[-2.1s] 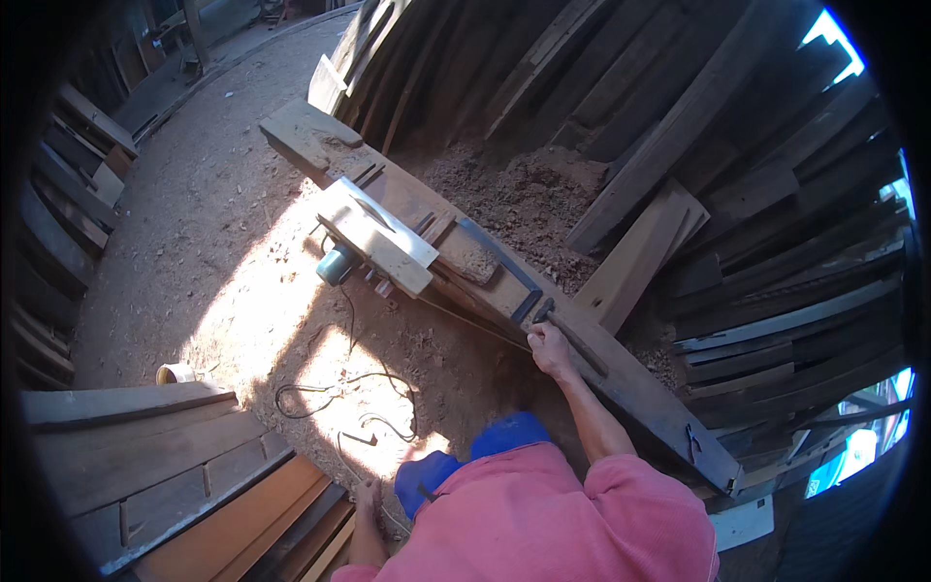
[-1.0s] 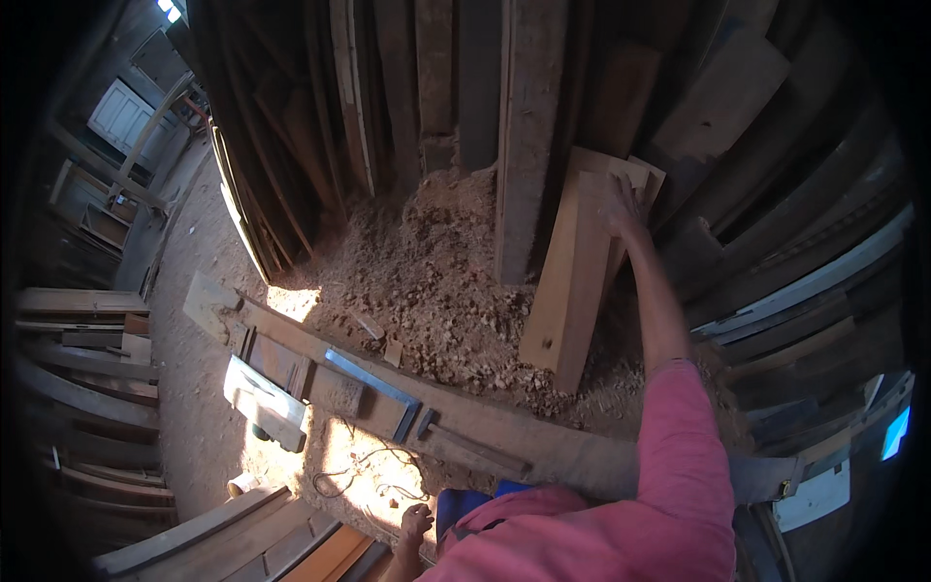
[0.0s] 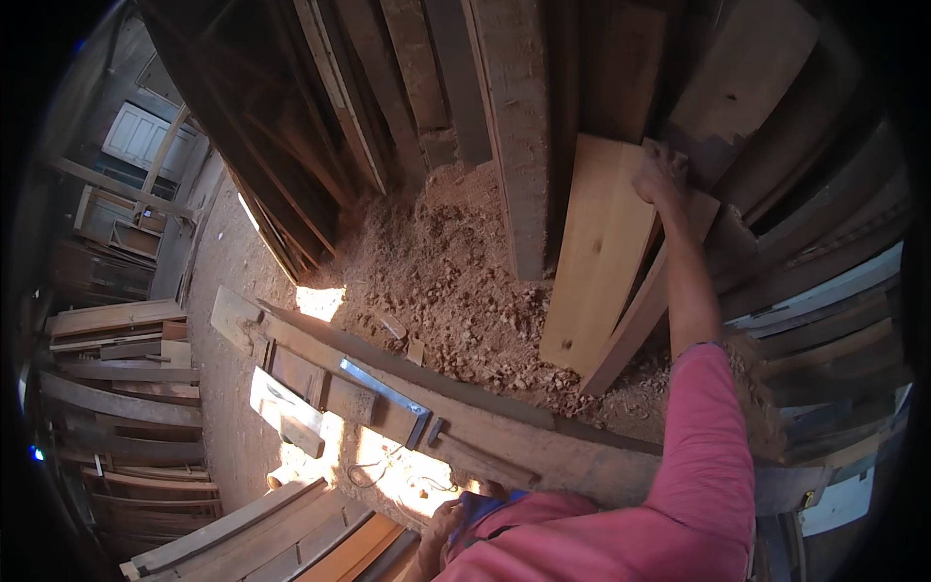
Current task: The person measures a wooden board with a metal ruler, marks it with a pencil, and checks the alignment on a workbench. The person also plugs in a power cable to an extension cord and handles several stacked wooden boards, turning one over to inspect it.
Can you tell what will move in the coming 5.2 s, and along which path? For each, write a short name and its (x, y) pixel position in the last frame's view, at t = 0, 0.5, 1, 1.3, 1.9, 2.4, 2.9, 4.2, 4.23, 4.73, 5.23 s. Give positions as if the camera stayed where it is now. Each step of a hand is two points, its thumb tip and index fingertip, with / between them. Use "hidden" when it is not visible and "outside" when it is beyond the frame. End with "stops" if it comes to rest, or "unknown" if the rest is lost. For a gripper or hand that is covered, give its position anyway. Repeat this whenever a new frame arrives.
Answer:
wide pale wooden board: (599, 250) (576, 292) (581, 286) (430, 304) (476, 403) (475, 415) (462, 411) (445, 403) (445, 403) (435, 399) (435, 402)
left hand: (461, 504)/(462, 504) (508, 401)/(475, 363) (478, 356)/(462, 306) (397, 427)/(401, 384) (383, 449)/(397, 432) (386, 451)/(396, 440) (376, 443)/(388, 435) (359, 431)/(372, 424) (359, 430)/(371, 424) (348, 425)/(362, 420) (347, 425)/(362, 418)
right hand: (647, 177)/(650, 143) (624, 260)/(643, 228) (582, 359)/(606, 311) (354, 420)/(355, 330) (469, 439)/(481, 425) (461, 447)/(471, 433) (435, 440)/(450, 424) (409, 430)/(424, 417) (410, 430)/(425, 417) (404, 424)/(420, 413) (391, 427)/(413, 418)

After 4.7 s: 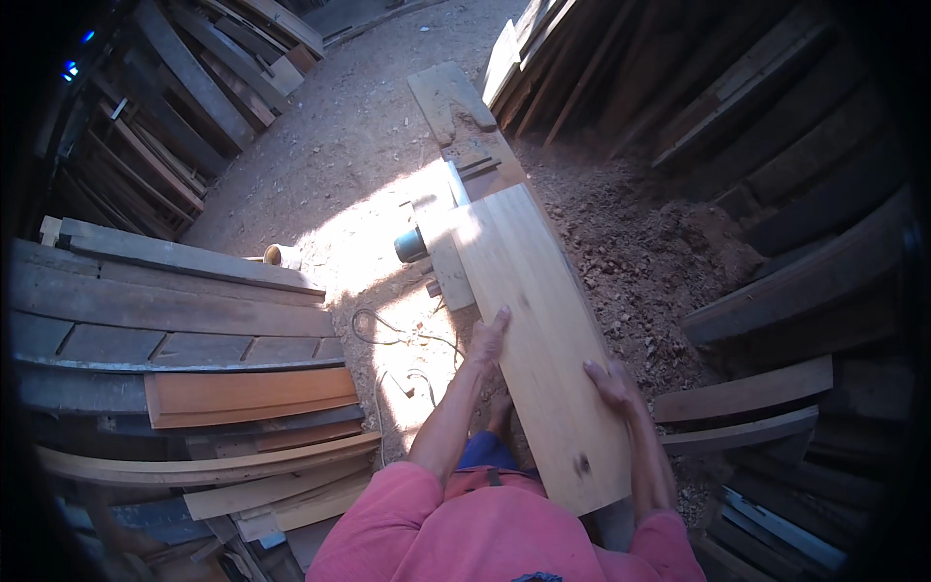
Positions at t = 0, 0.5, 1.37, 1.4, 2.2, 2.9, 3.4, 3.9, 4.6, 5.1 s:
wide pale wooden board: (544, 343) (545, 351) (648, 386) (660, 384) (511, 71) (476, 72) (464, 67) (452, 61) (430, 39) (505, 182)
left hand: (506, 306)/(508, 310) (501, 305)/(506, 308) (604, 440)/(637, 418) (606, 426)/(637, 402) (449, 125)/(413, 78) (448, 60)/(406, 51) (431, 43)/(394, 36) (419, 31)/(384, 25) outside (451, 175)/(457, 165)
right hand: (590, 364)/(591, 363) (591, 361)/(592, 363) (735, 316)/(690, 311) (744, 312)/(697, 299) (528, 222)/(535, 182) (515, 187)/(518, 163) (503, 167)/(509, 138) (494, 152)/(499, 122) (479, 111)/(488, 84) (637, 283)/(652, 267)

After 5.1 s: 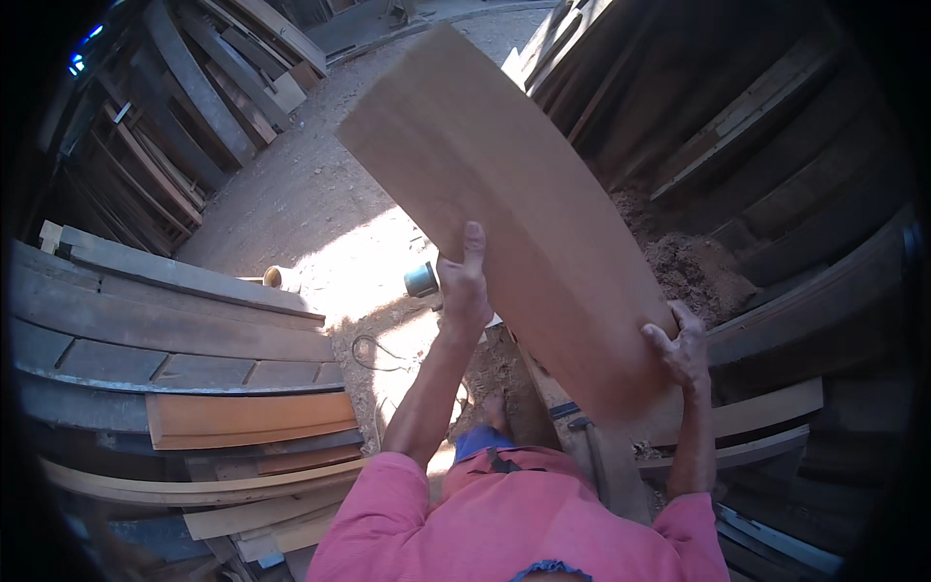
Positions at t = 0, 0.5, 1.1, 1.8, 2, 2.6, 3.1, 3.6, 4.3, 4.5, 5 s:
wide pale wooden board: (524, 233) (581, 411) (558, 400) (550, 386) (548, 383) (549, 377) (591, 415) (642, 437) (535, 134) (523, 125) (513, 117)
left hand: (475, 226)/(477, 213) (547, 380)/(542, 373) (527, 363)/(520, 360) (520, 348)/(515, 348) (516, 345)/(512, 344) (513, 332)/(510, 333) (555, 463)/(571, 446) (594, 463)/(629, 442) (503, 217)/(465, 167) (505, 179)/(442, 141) (489, 127)/(434, 96)
right hand: (641, 327)/(655, 310) (639, 465)/(645, 455) (609, 449)/(615, 442) (599, 435)/(607, 427) (598, 431)/(605, 426) (597, 422)/(605, 416) (639, 437)/(642, 432) (736, 386)/(696, 378) (539, 267)/(541, 238) (538, 259)/(539, 233) (532, 244)/(534, 221)

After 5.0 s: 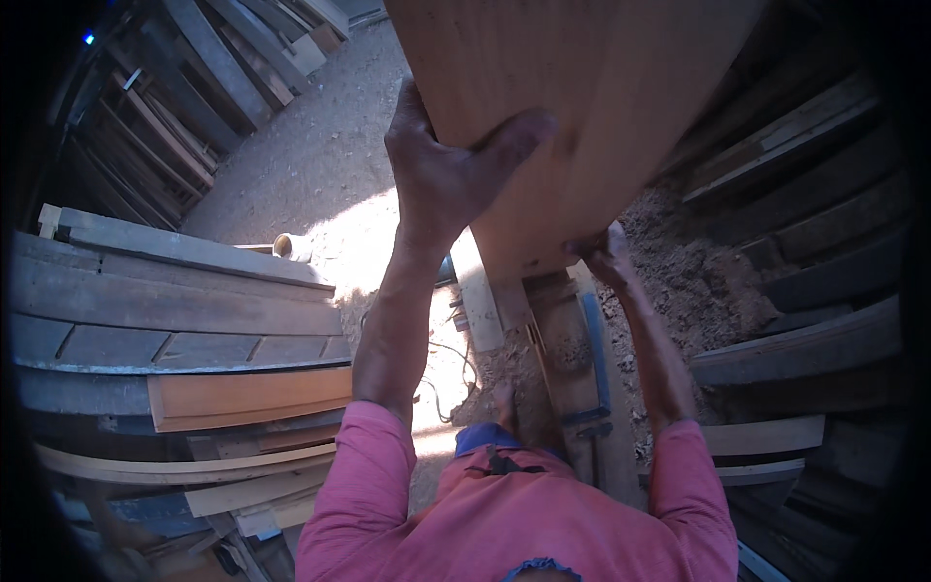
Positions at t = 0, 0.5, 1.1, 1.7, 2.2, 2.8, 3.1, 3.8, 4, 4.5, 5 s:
wide pale wooden board: (564, 109) (551, 106) (539, 107) (531, 105) (525, 95) (509, 61) (544, 82) (703, 434) (677, 465) (663, 467) (710, 467)
left hand: (549, 132)/(477, 81) (542, 115)/(470, 72) (520, 86)/(478, 64) (504, 73)/(465, 52) (497, 68)/(457, 49) (472, 55)/(426, 28) outside (596, 536)/(662, 468) (639, 536)/(658, 517) (665, 409)/(673, 435) (714, 436)/(716, 395)
right hand: (564, 247)/(569, 222) (562, 243)/(566, 219) (558, 228)/(561, 204) (553, 221)/(557, 196) (550, 209)/(556, 184) (530, 164)/(536, 140) (567, 207)/(575, 181) (722, 422)/(704, 403) (698, 431)/(678, 419) (670, 462)/(662, 455) (677, 481)/(665, 482)

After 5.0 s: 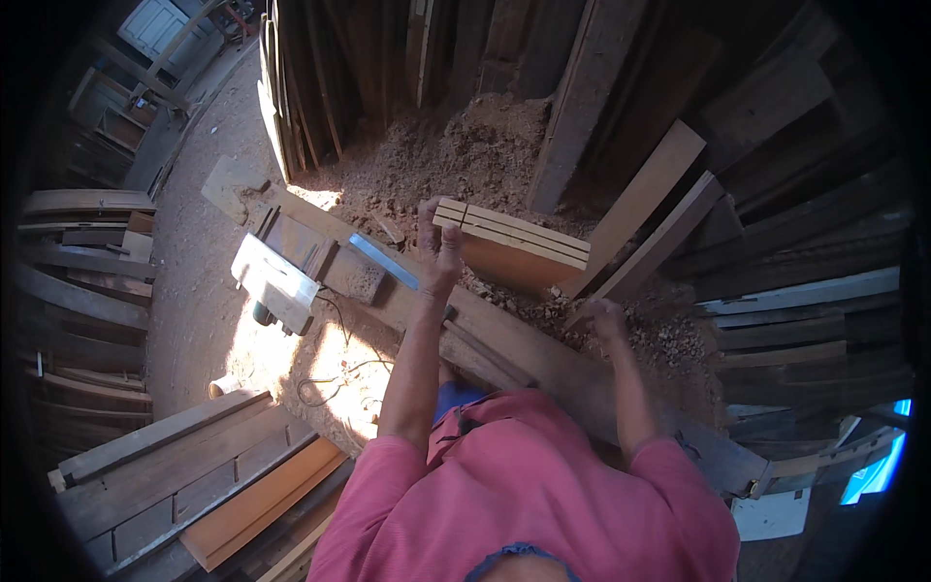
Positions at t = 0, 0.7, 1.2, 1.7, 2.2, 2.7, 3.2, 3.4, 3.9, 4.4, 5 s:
wide pale wooden board: (512, 255) (586, 253) (562, 255) (543, 235) (546, 248) (549, 251) (553, 249) (554, 245) (565, 197) (543, 181) (543, 181)
metal try square ruler: (393, 268) (393, 268) (388, 263) (477, 300) (606, 220) (576, 211) (580, 207) (596, 193) (642, 284) (581, 350) (569, 341)
left hand: (452, 228)/(445, 200) (558, 237)/(540, 200) (517, 249)/(500, 211) (513, 208)/(481, 176) (503, 224)/(475, 199) (505, 228)/(483, 204) (511, 224)/(486, 200) (517, 215)/(490, 186) (551, 142)/(546, 108) (557, 256)/(558, 260) (446, 395)/(449, 406)
right hand: (587, 299)/(582, 310) (457, 321)/(463, 307) (417, 307)/(415, 282) (512, 327)/(511, 333) (662, 254)/(671, 271) (634, 230)/(647, 240) (638, 226)/(650, 239) (649, 222)/(656, 239) (634, 322)/(632, 331) (591, 388)/(605, 371) (590, 348)/(601, 338)

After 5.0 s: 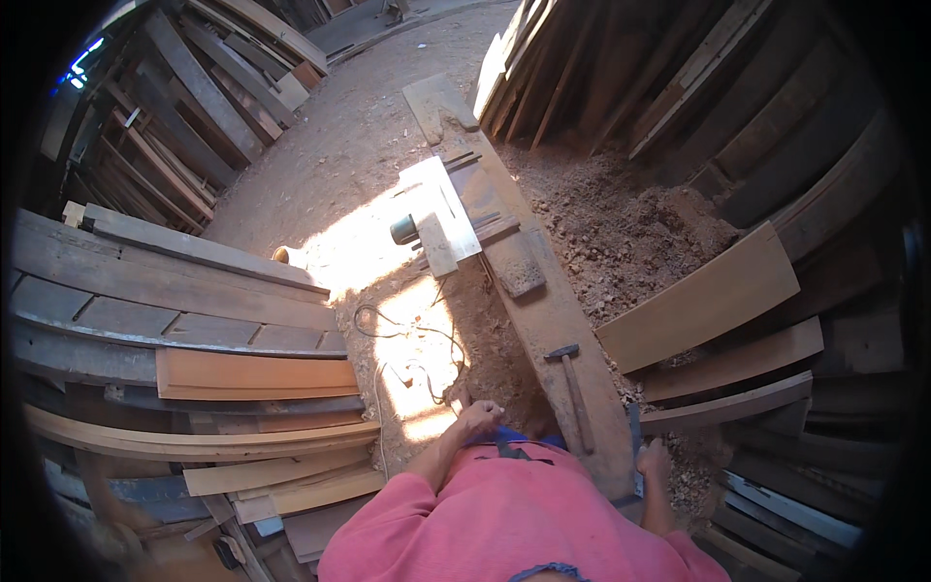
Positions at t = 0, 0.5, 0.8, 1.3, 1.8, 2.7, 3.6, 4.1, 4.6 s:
white extension power strip: (400, 374) (400, 374) (400, 374) (400, 374) (400, 374) (404, 375) (383, 407) (391, 354) (391, 354)
left hand: (505, 411)/(500, 421) (422, 325)/(424, 325) (412, 310)/(414, 311) (417, 384)/(418, 387) (402, 400)/(403, 404) (415, 373)/(409, 377) (376, 397)/(378, 400) (397, 326)/(399, 323) (421, 258)/(423, 255)
right hand: (642, 449)/(653, 446) (508, 390)/(512, 398) (485, 386)/(494, 389) (481, 377)/(489, 381) (491, 411)/(504, 406) (493, 403)/(496, 377) (416, 369)/(423, 361) (454, 281)/(444, 282) unknown

